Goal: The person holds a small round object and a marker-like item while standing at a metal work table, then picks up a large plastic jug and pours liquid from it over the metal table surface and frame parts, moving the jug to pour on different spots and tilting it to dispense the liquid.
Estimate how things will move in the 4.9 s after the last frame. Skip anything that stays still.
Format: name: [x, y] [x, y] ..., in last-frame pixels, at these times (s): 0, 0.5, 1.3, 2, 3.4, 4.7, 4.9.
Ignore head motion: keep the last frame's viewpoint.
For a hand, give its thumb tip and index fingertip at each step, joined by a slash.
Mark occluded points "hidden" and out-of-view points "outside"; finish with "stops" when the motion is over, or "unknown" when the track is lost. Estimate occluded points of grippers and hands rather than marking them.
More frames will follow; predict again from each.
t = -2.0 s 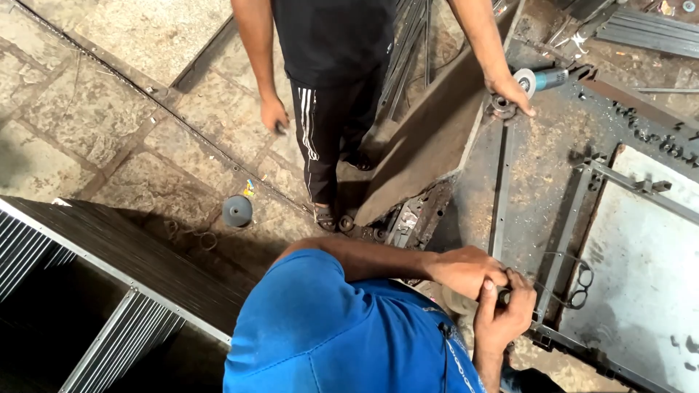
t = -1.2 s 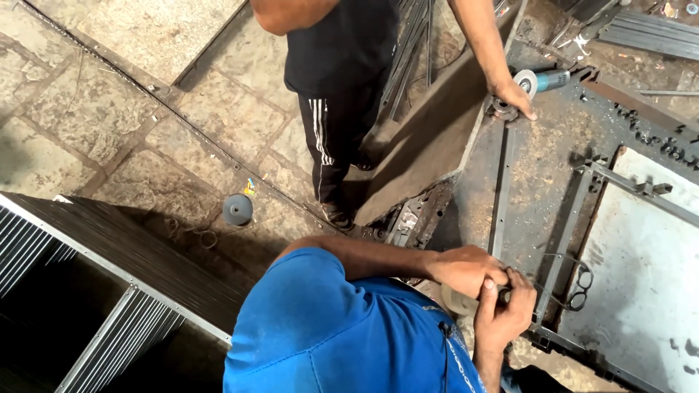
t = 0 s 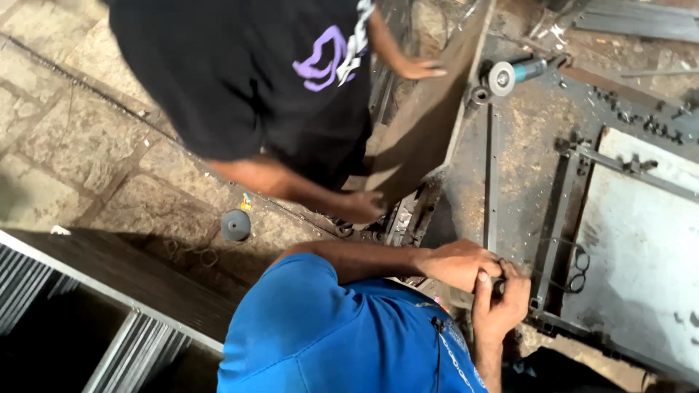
clear plastic bottle: [481, 290] [495, 289] [491, 279] [460, 276] [475, 263] [491, 279] [493, 288]
small blue and multicoloured item: hidden hidden [444, 211] [457, 258] hidden hidden hidden
left hand: [486, 287]/[485, 278] [499, 298]/[509, 285] [456, 179]/[472, 197] [468, 280]/[474, 248] [481, 280]/[470, 241] [492, 306]/[482, 259] [502, 311]/[501, 267]
right hand: [482, 272]/[502, 261] [487, 277]/[513, 268] [482, 275]/[516, 269] [463, 267]/[490, 256] [468, 266]/[486, 243] [478, 291]/[501, 261] [481, 298]/[504, 274]

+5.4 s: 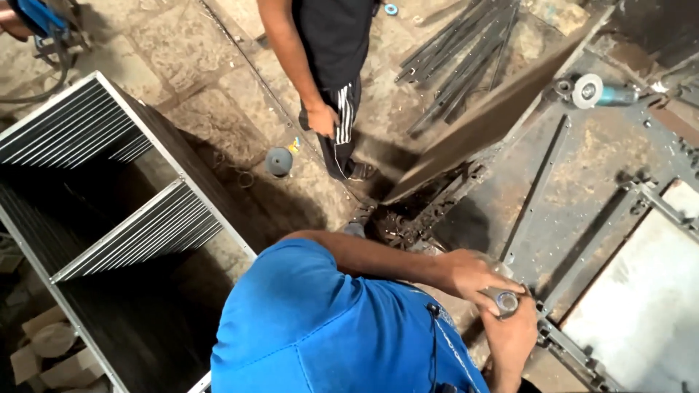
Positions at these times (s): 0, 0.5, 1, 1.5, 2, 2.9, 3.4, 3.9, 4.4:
clear plastic bottle: [499, 296] [492, 283] [497, 282] [498, 281] [498, 281] [497, 278] [500, 280] [509, 278] [502, 290]
left hand: [494, 313]/[526, 290] [486, 301]/[512, 276] [491, 301]/[516, 274] [494, 301]/[518, 273] [491, 300]/[516, 272] [491, 296]/[514, 270] [494, 298]/[517, 273] [509, 298]/[533, 271] [491, 299]/[526, 277]
right hand: [483, 300]/[515, 290] [477, 290]/[505, 275] [481, 287]/[510, 274] [483, 287]/[512, 275] [482, 287]/[512, 276] [481, 283]/[510, 273] [484, 286]/[513, 277] [489, 283]/[520, 269] [481, 290]/[518, 283]

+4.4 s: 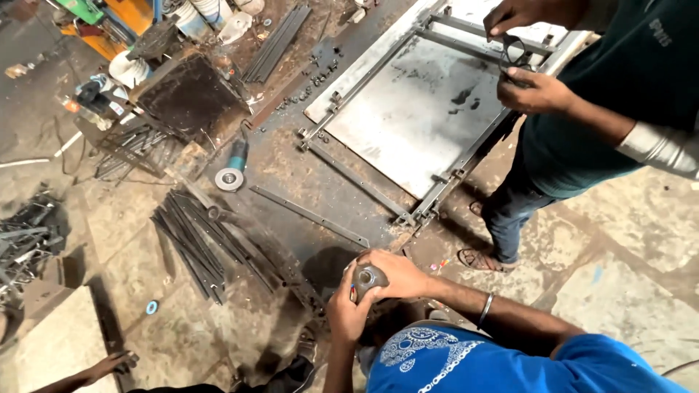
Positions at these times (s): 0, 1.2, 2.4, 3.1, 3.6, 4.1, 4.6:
clear plastic bottle: [368, 279] [369, 279] [371, 278] [368, 276] [362, 273] [348, 283] [352, 286]
small blue and multicoloured item: [353, 294] [354, 296] [355, 297] [353, 294] [350, 315] hidden hidden
left hand: [377, 290]/[353, 261] [376, 289]/[352, 263] [376, 290]/[354, 262] [374, 288]/[351, 262] [366, 307]/[347, 287] [356, 376]/[360, 359] outside
right hand: [372, 297]/[362, 264] [373, 294]/[362, 262] [372, 295]/[363, 262] [370, 293]/[364, 263] [369, 285]/[366, 255] [353, 299]/[346, 265] [359, 307]/[351, 275]

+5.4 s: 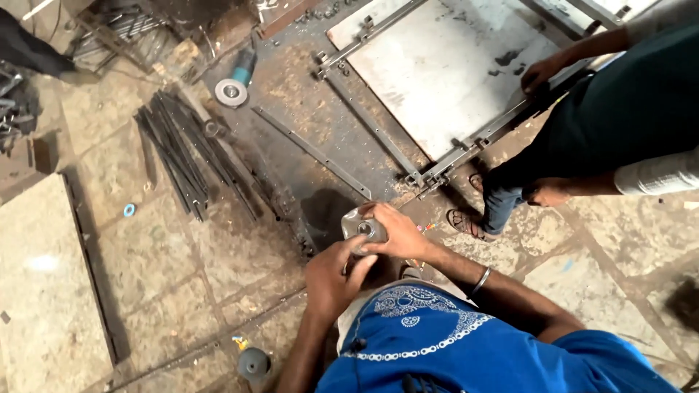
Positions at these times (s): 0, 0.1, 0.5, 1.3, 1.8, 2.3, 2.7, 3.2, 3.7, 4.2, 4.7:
clear plastic bottle: [363, 231] [364, 229] [362, 226] [375, 228] [376, 233] [374, 228] [374, 222] [372, 225] [364, 227] stops
small blue and multicoloured item: hidden hidden [368, 268] [355, 258] [352, 252] [355, 256] [358, 251] [366, 262] [375, 274] [380, 269] [374, 267]
left hand: [376, 268]/[372, 245] [364, 262]/[352, 242] [386, 264]/[377, 243] [374, 257]/[362, 243] [372, 254]/[359, 225] [373, 255]/[357, 230] [375, 250]/[359, 225] [291, 230]/[282, 232] [392, 268]/[382, 245] [397, 267]/[379, 238] [390, 267]/[380, 244]
right hand: [364, 249]/[364, 217] [365, 248]/[366, 215] [362, 244]/[365, 211] [372, 245]/[379, 209] [367, 242]/[376, 210] [370, 244]/[377, 212] [372, 242]/[378, 210] [369, 242]/[377, 210] [364, 244]/[369, 212] stops

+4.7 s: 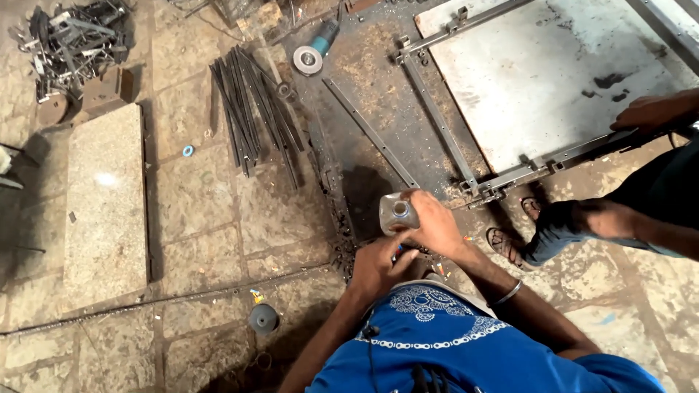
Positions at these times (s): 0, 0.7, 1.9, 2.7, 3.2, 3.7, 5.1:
clear plastic bottle: [399, 214] [400, 213] [388, 218] [401, 225] [385, 219] [384, 208] [300, 200]
small blue and multicoloured item: [399, 251] hidden hidden hidden [367, 246] [361, 239] [296, 191]
left hand: [414, 255]/[410, 231] [406, 262]/[400, 241] [375, 259]/[380, 240] [376, 260]/[381, 242] [373, 254]/[375, 237] [367, 251]/[366, 235] [321, 201]/[280, 154]
right hand: [394, 232]/[405, 198] [395, 224]/[407, 192] [380, 225]/[403, 205] [390, 228]/[421, 211] [376, 223]/[394, 196] [374, 213]/[394, 191] [267, 257]/[263, 217]

